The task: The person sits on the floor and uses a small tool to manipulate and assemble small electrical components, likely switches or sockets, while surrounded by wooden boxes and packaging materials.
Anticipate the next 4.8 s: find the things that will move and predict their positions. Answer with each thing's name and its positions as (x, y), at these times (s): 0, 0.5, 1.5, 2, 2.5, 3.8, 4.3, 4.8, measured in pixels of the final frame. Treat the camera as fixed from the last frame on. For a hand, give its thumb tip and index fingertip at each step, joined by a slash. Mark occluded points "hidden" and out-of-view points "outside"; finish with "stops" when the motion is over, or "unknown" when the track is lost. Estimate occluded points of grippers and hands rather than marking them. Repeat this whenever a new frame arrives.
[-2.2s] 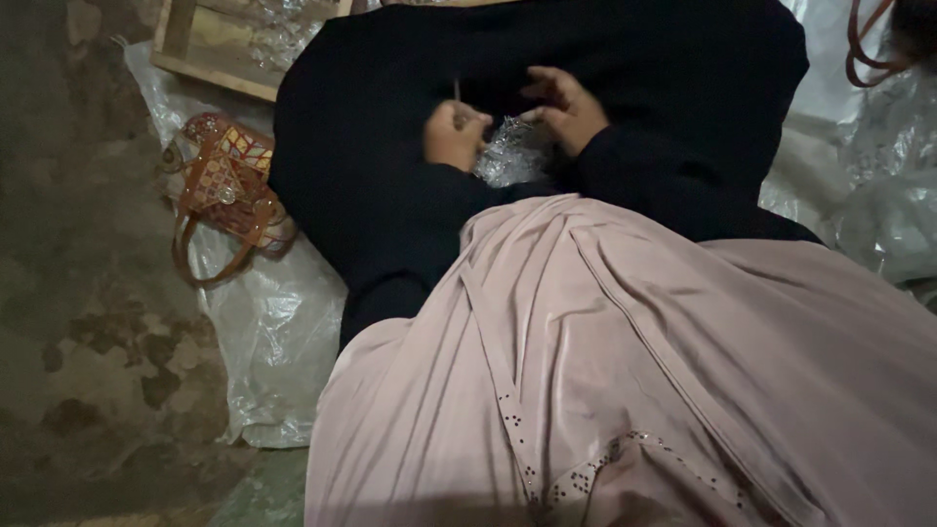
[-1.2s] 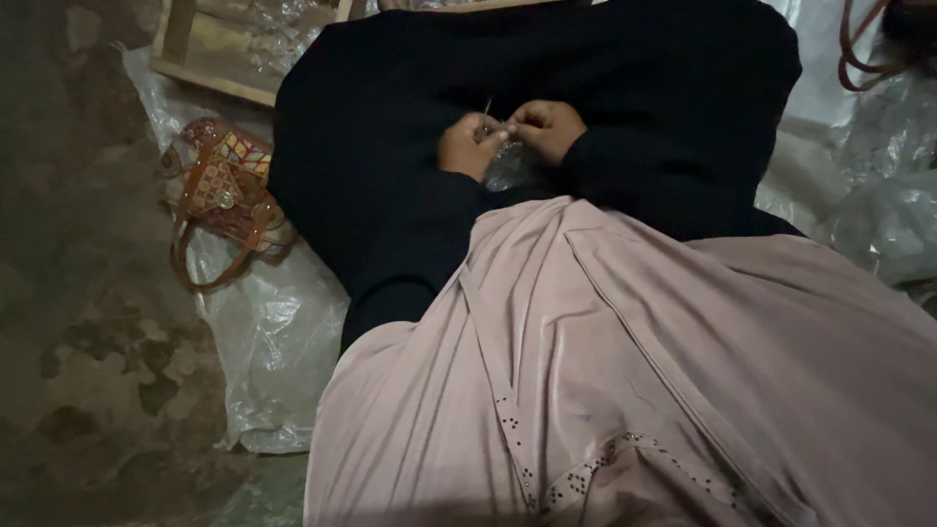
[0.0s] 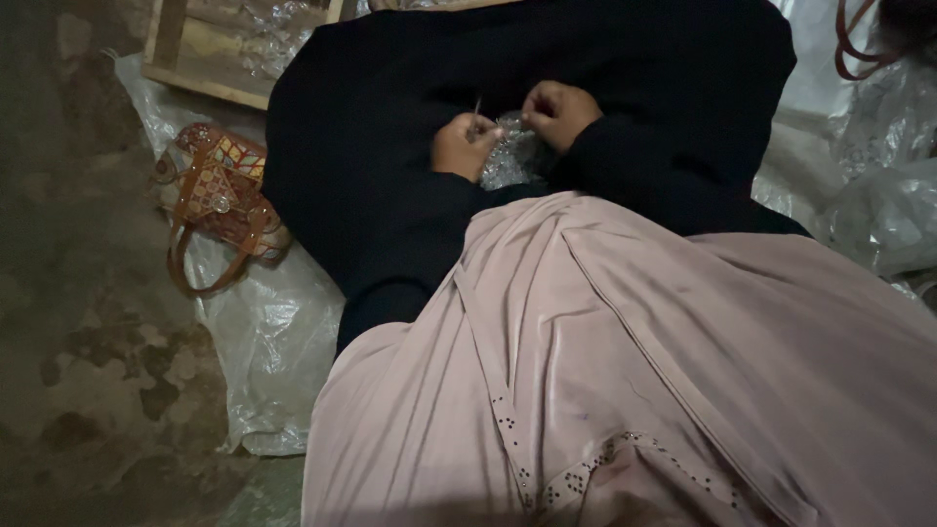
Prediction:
left hand: (498, 133)/(492, 129) (497, 128)/(492, 130) (505, 137)/(506, 131) (504, 147)/(504, 140) (504, 146)/(504, 140) (481, 114)/(476, 116) (498, 132)/(494, 125) (479, 124)/(477, 125)
right hand: (528, 116)/(527, 113) (508, 125)/(505, 116) (525, 106)/(524, 106) (526, 128)/(519, 118) (525, 134)/(517, 123) (508, 157)/(503, 154) (517, 121)/(516, 120) (515, 129)/(517, 130)

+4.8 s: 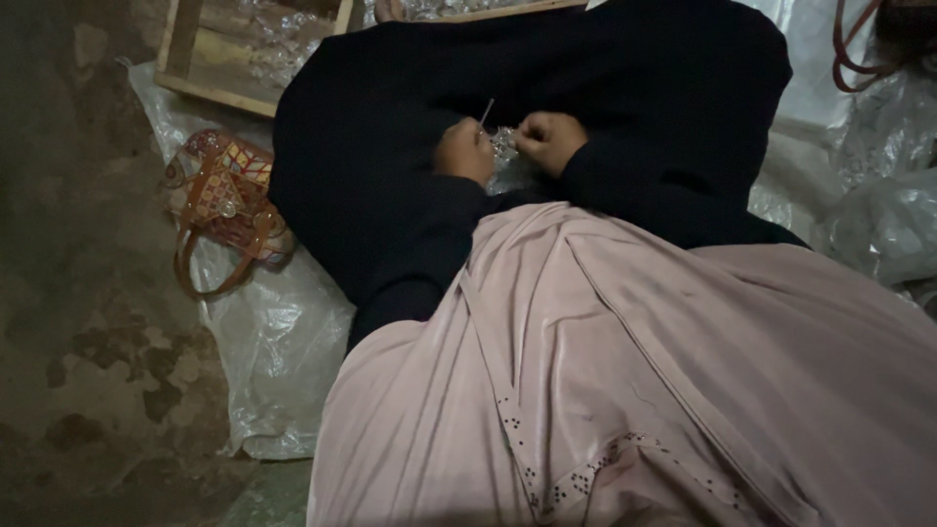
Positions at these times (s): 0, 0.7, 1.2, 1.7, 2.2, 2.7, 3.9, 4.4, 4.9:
small thin metal tool: (485, 116) (490, 118) (492, 117) (466, 112) (471, 118) (494, 124) hidden hidden (508, 128)
left hand: (481, 135)/(479, 136) (496, 145)/(488, 129) (507, 134)/(500, 133) (484, 130)/(484, 132) (486, 134)/(488, 136) (506, 146)/(502, 143) (499, 135)/(499, 136) (498, 151)/(498, 148) (497, 143)/(495, 147)
right hand: (516, 140)/(518, 140) (531, 126)/(523, 118) (521, 133)/(515, 124) (526, 156)/(527, 142) (533, 147)/(539, 136) (517, 135)/(516, 123) (524, 123)/(519, 124) (520, 134)/(513, 125) (506, 136)/(508, 120)

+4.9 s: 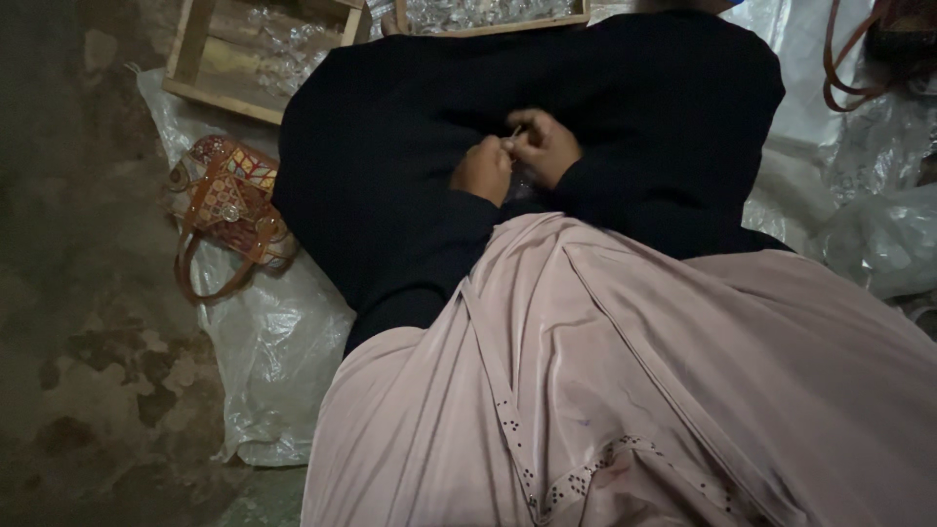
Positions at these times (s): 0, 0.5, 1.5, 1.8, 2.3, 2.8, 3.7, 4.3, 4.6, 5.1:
small thin metal tool: (512, 135) (481, 127) (480, 128) (480, 128) (494, 130) (506, 137) (478, 130) (497, 145) (494, 147) (518, 140)
left hand: (502, 149)/(499, 153) (490, 140)/(483, 141) (525, 164)/(522, 164) (493, 153)/(499, 147) (503, 152)/(501, 150) (507, 156)/(502, 154) (496, 147)/(491, 150) (506, 162)/(499, 158) (506, 166)/(498, 161) (523, 148)/(519, 144)
right hand: (511, 142)/(513, 127) (511, 185)/(507, 181) (528, 143)/(528, 137) (525, 137)/(521, 130) (517, 142)/(513, 140) (517, 154)/(514, 148) (533, 146)/(536, 136) (527, 129)/(524, 111) (538, 85)/(536, 75) (588, 46)/(581, 27)

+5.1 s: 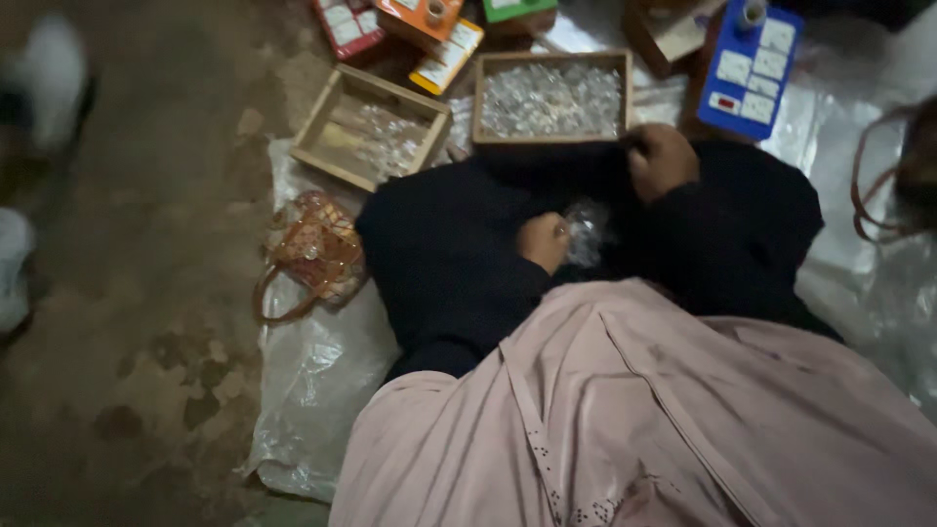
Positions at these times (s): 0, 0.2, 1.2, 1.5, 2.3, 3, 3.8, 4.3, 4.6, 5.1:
small thin metal tool: (562, 222) (573, 218) (545, 184) (553, 185) (567, 212) (563, 205) (561, 206) (549, 204) (548, 197) (559, 201)
left hand: (566, 230)/(563, 226) (573, 229)/(571, 227) (566, 196)/(559, 199) (572, 201)/(567, 204) (571, 220)/(570, 214) (574, 218)/(569, 215) (570, 221)/(572, 215) (564, 218)/(565, 216) (559, 209)/(559, 201) (572, 218)/(568, 218)
right hand: (631, 152)/(626, 137) (627, 155)/(622, 143) (554, 285)/(552, 282) (514, 366)/(500, 363) (582, 220)/(578, 216) (587, 211)/(586, 213) (583, 211)/(582, 212) (580, 216)/(584, 197) (587, 217)/(590, 201) (581, 216)/(585, 195)

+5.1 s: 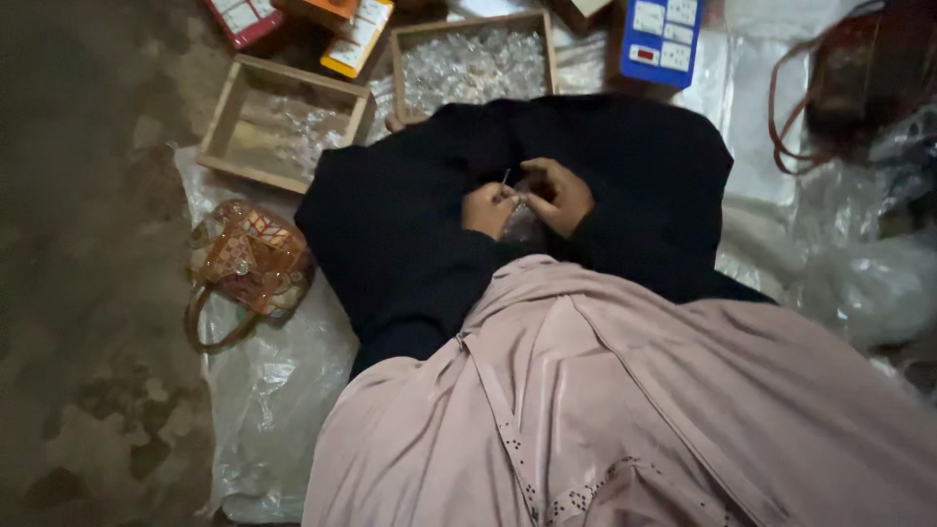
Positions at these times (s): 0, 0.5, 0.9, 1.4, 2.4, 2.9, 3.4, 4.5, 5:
small thin metal tool: (502, 184) (526, 189) (526, 182) hidden hidden (531, 183) (511, 171) (520, 185) (523, 190)
left hand: (517, 201)/(513, 201) (524, 196)/(520, 194) (526, 194)/(519, 192) (523, 199)/(521, 199) (520, 210)/(520, 206) (524, 195)/(520, 198) (512, 176)/(507, 181) (519, 205)/(516, 195) (518, 203)/(514, 201)
right hand: (525, 199)/(527, 177) (529, 198)/(525, 197) (528, 197)/(526, 199) (541, 179)/(533, 179) (531, 196)/(525, 188) (530, 186)/(533, 171) (521, 204)/(525, 204) (526, 204)/(526, 201) (531, 210)/(522, 200)

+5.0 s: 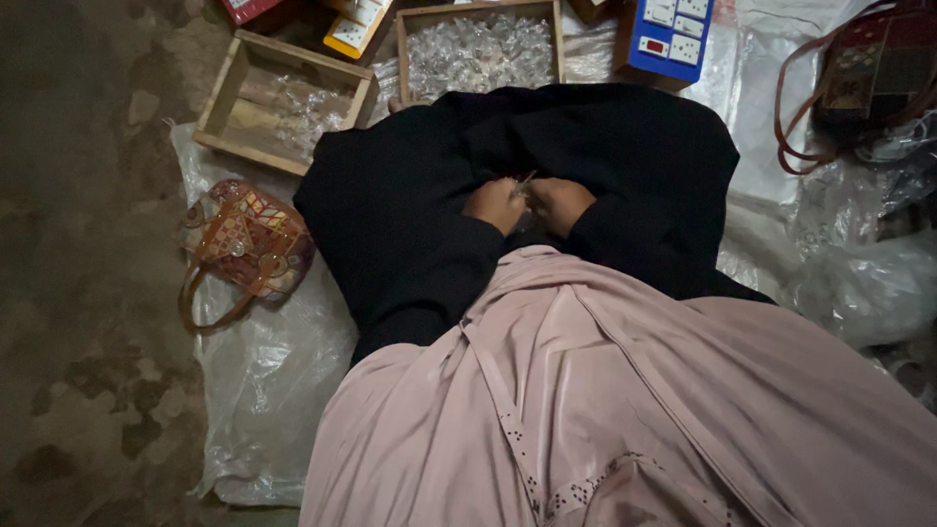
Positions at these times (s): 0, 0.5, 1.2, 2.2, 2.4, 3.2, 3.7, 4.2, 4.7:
small thin metal tool: (524, 183) (515, 180) (506, 175) (512, 182) (513, 183) (501, 174) (505, 178) (466, 167) (481, 171)
left hand: (519, 197)/(514, 194) (517, 192)/(515, 190) (519, 200)/(511, 190) (520, 197)/(512, 195) (519, 199)/(509, 197) (512, 193)/(510, 191) (514, 194)/(510, 194) (493, 184)/(487, 185) (505, 192)/(500, 191)
right hand: (532, 204)/(523, 194) (533, 197)/(531, 192) (536, 182)/(535, 183) (531, 197)/(528, 191) (531, 199)/(526, 192) (524, 200)/(520, 196) (525, 207)/(522, 204) (545, 180)/(541, 162) (533, 202)/(530, 191)

